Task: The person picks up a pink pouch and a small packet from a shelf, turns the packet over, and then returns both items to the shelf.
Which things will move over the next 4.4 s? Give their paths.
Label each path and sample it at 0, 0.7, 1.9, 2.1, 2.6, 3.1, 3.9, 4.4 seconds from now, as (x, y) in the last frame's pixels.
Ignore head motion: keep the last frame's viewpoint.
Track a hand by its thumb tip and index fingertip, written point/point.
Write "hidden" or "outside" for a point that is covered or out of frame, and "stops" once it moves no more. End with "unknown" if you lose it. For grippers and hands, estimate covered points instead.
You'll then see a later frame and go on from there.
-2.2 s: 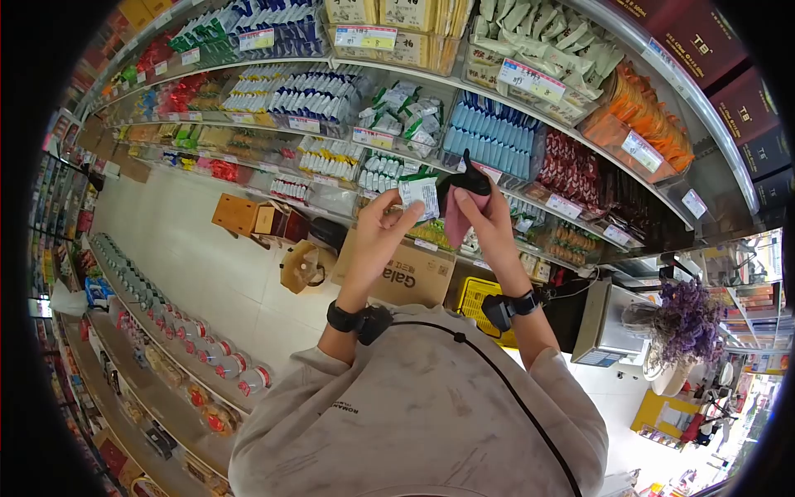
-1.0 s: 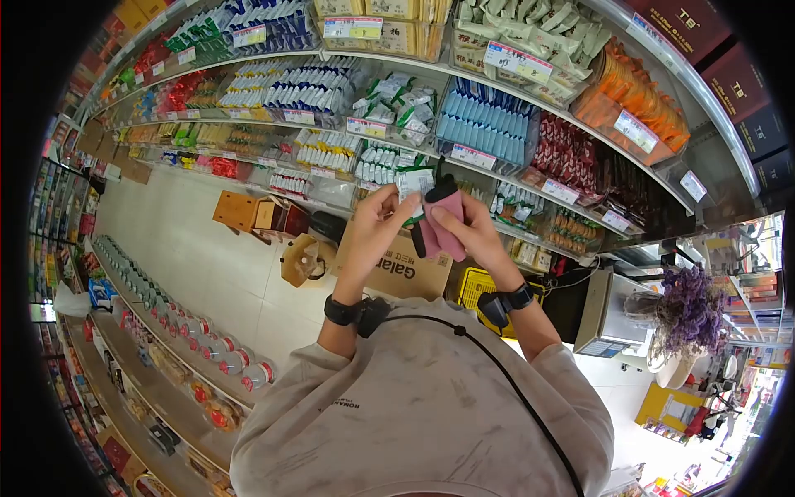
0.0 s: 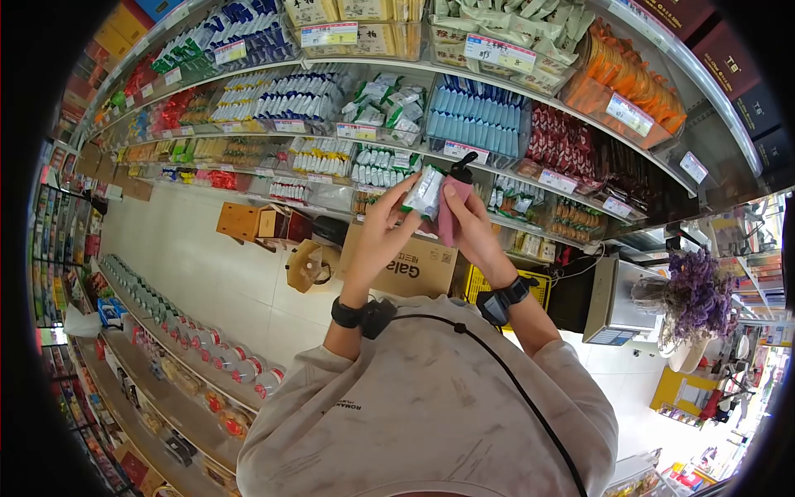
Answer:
pink cloth pouch with black trim: (453, 201) (443, 211) (462, 196) (455, 202) (462, 199) (470, 190) (456, 197) (449, 175)
small white and green packet: (425, 193) (417, 192) (423, 201) (425, 209) (426, 205) (427, 209) (429, 191) (417, 184)
left hand: (422, 215)/(416, 173) (422, 218)/(414, 175) (416, 203)/(418, 189) (425, 213)/(424, 195) (428, 212)/(425, 191) (428, 218)/(434, 197) (427, 205)/(410, 163) (410, 201)/(403, 164)
right hand: (452, 186)/(439, 181) (431, 210)/(432, 200) (453, 190)/(446, 185) (446, 195)/(442, 191) (452, 185)/(449, 191) (474, 171)/(462, 182) (453, 184)/(444, 187) (451, 190)/(447, 171)

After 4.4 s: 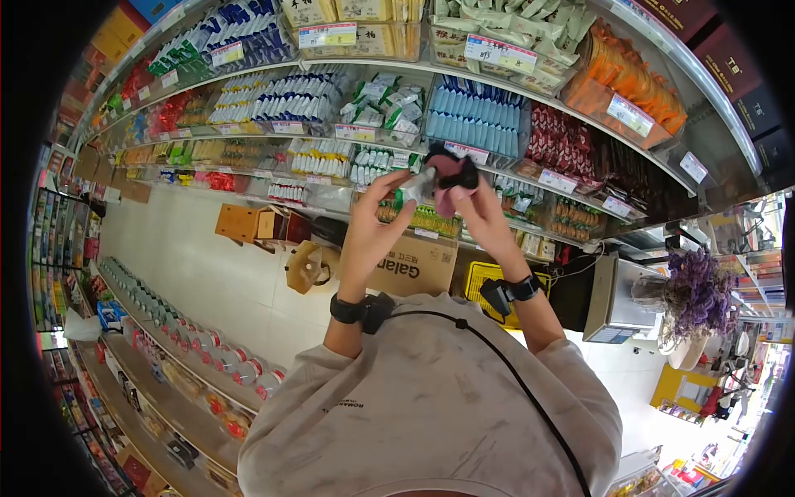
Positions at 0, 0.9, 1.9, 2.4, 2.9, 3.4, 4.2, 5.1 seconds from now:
pink cloth pouch with black trim: (450, 178) (449, 207) (473, 192) (437, 195) (455, 200) (484, 180) (487, 198) (525, 219)
small white and green packet: (417, 186) (421, 202) (428, 191) (429, 184) (430, 177) (436, 187) (403, 149) hidden
left hand: (410, 204)/(403, 167) (426, 208)/(419, 200) (423, 207)/(418, 181) (426, 218)/(425, 193) (428, 203)/(419, 175) (429, 206)/(422, 183) (393, 156)/(387, 147) (395, 139)/(388, 128)
right hand: (452, 193)/(448, 173) (443, 199)/(437, 189) (480, 176)/(468, 176) (436, 203)/(436, 179) (453, 193)/(442, 191) (487, 172)/(485, 163) (488, 198)/(487, 189) (526, 212)/(520, 219)

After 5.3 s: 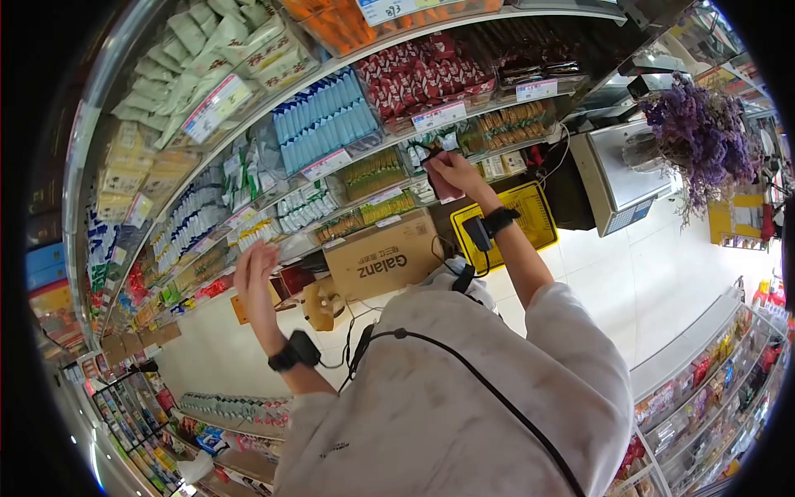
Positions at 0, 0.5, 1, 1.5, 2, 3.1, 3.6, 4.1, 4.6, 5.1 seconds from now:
pink cloth pouch with black trim: (441, 175) hidden hidden hidden hidden (439, 157) (463, 161) (451, 159) (415, 190) (298, 292)
small white and green packet: hidden hidden hidden hidden hidden hidden hidden hidden (383, 189) (280, 301)
left hand: (256, 253)/(261, 242) (283, 304)/(288, 294) (297, 333)/(303, 327) (296, 339)/(303, 333) (302, 338)/(309, 333) (303, 320)/(310, 313) (286, 311)/(293, 303) (289, 309)/(296, 301) (299, 296)/(309, 287) (255, 295)/(277, 283)
right hand: (434, 157)/(437, 160) (422, 146)/(432, 144) (423, 135)/(433, 131) (430, 130)/(440, 126) (427, 125)/(437, 119) (429, 153)/(436, 132) (447, 152)/(454, 139) (440, 160)/(446, 144) (398, 192)/(401, 185) (300, 308)/(284, 294)

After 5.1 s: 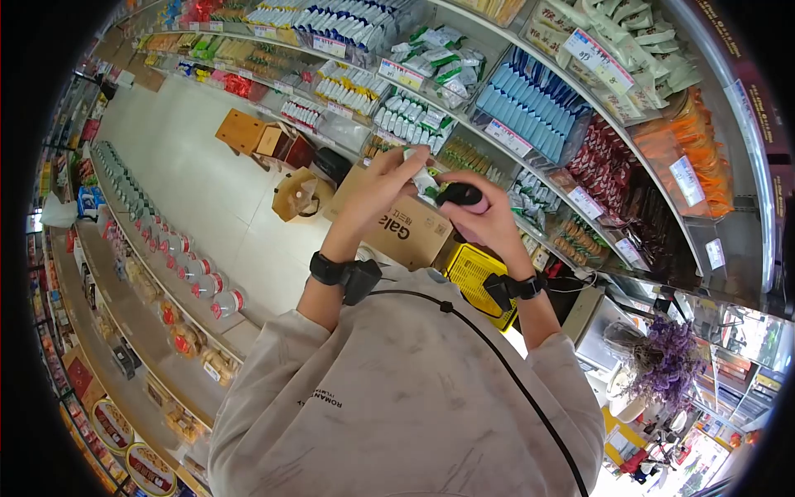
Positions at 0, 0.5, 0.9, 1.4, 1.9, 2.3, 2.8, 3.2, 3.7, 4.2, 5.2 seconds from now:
pink cloth pouch with black trim: (463, 199) (475, 130) (432, 153) (466, 147) (442, 172) (439, 180) (464, 166) (456, 186) (462, 187) (458, 189) (481, 179)
small white and green packet: (426, 181) (425, 149) (421, 145) (417, 139) (421, 149) (419, 143) (433, 143) (438, 151) (441, 154) (437, 157) (424, 157)
left hand: (421, 152)/(426, 163) (408, 140)/(417, 134) (415, 154)/(428, 152) (406, 125)/(420, 121) (435, 144)/(435, 134) (421, 135)/(423, 119) (412, 130)/(413, 119) (418, 139)/(420, 131) (422, 144)/(420, 138) (416, 138)/(415, 136) (407, 139)/(409, 132)
right hand: (444, 209)/(447, 184) (464, 139)/(485, 103) (429, 158)/(433, 123) (485, 136)/(475, 131) (447, 165)/(446, 149) (436, 169)/(446, 151) (455, 155)/(459, 137) (460, 159)/(462, 152) (468, 160)/(466, 153) (464, 161)/(452, 158) (498, 159)/(488, 160)

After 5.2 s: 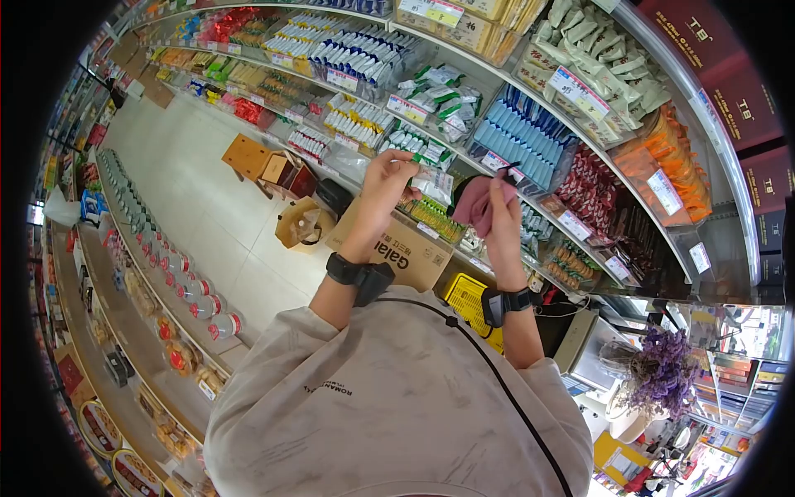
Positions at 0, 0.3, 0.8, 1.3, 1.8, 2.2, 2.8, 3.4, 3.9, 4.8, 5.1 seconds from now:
pink cloth pouch with black trim: (479, 201) (460, 199) (491, 193) (504, 194) (480, 193) (501, 201) (497, 215) (487, 219) (490, 218) (512, 212) (509, 218)
small white and green packet: (431, 181) (442, 210) (465, 182) (476, 195) (477, 185) (490, 181) (490, 173) (484, 178) (486, 176) (494, 184) (494, 185)
left hand: (417, 165)/(418, 160) (439, 182)/(444, 179) (459, 191)/(448, 188) (476, 217)/(466, 206) (475, 200)/(468, 180) (484, 218)/(486, 160) (472, 195)/(470, 145) (462, 194)/(465, 141) (463, 195)/(467, 151) (474, 200)/(477, 195) (476, 204)/(476, 199)
right hand: (494, 184)/(485, 185) (462, 187)/(450, 190) (488, 180)/(477, 172) (498, 180)/(494, 172) (502, 171)/(482, 168) (507, 181)/(493, 178) (501, 197)/(497, 181) (506, 202)/(500, 185) (511, 197)/(503, 187) (498, 197)/(497, 192) (499, 199)/(495, 198)

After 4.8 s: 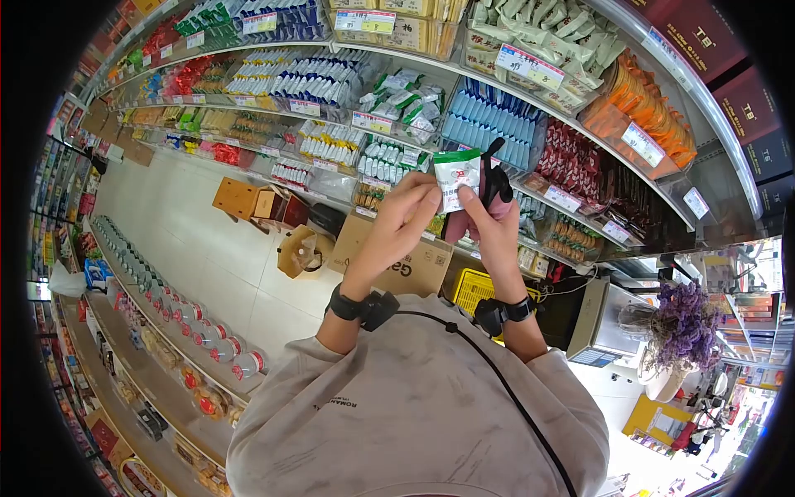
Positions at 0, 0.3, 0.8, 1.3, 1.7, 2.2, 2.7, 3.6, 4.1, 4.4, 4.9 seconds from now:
small white and green packet: (457, 179) (458, 180) (473, 177) stops
left hand: (440, 199)/(444, 193) (443, 203)/(444, 198) (393, 190)/(378, 193) (397, 195)/(356, 125) (397, 202)/(356, 123) (383, 207)/(365, 124) (383, 203)/(363, 127) (380, 180)/(375, 204) (397, 188)/(367, 127) (387, 188)/(364, 125) (381, 190)/(359, 124)
right hand: (464, 191)/(462, 186) (467, 192)/(464, 192) (484, 185)/(474, 186) (486, 187)/(477, 188) (484, 188)/(475, 194) (486, 188)/(477, 195) (484, 191)/(475, 193) (483, 191)/(473, 186) (482, 189)/(472, 187) stops

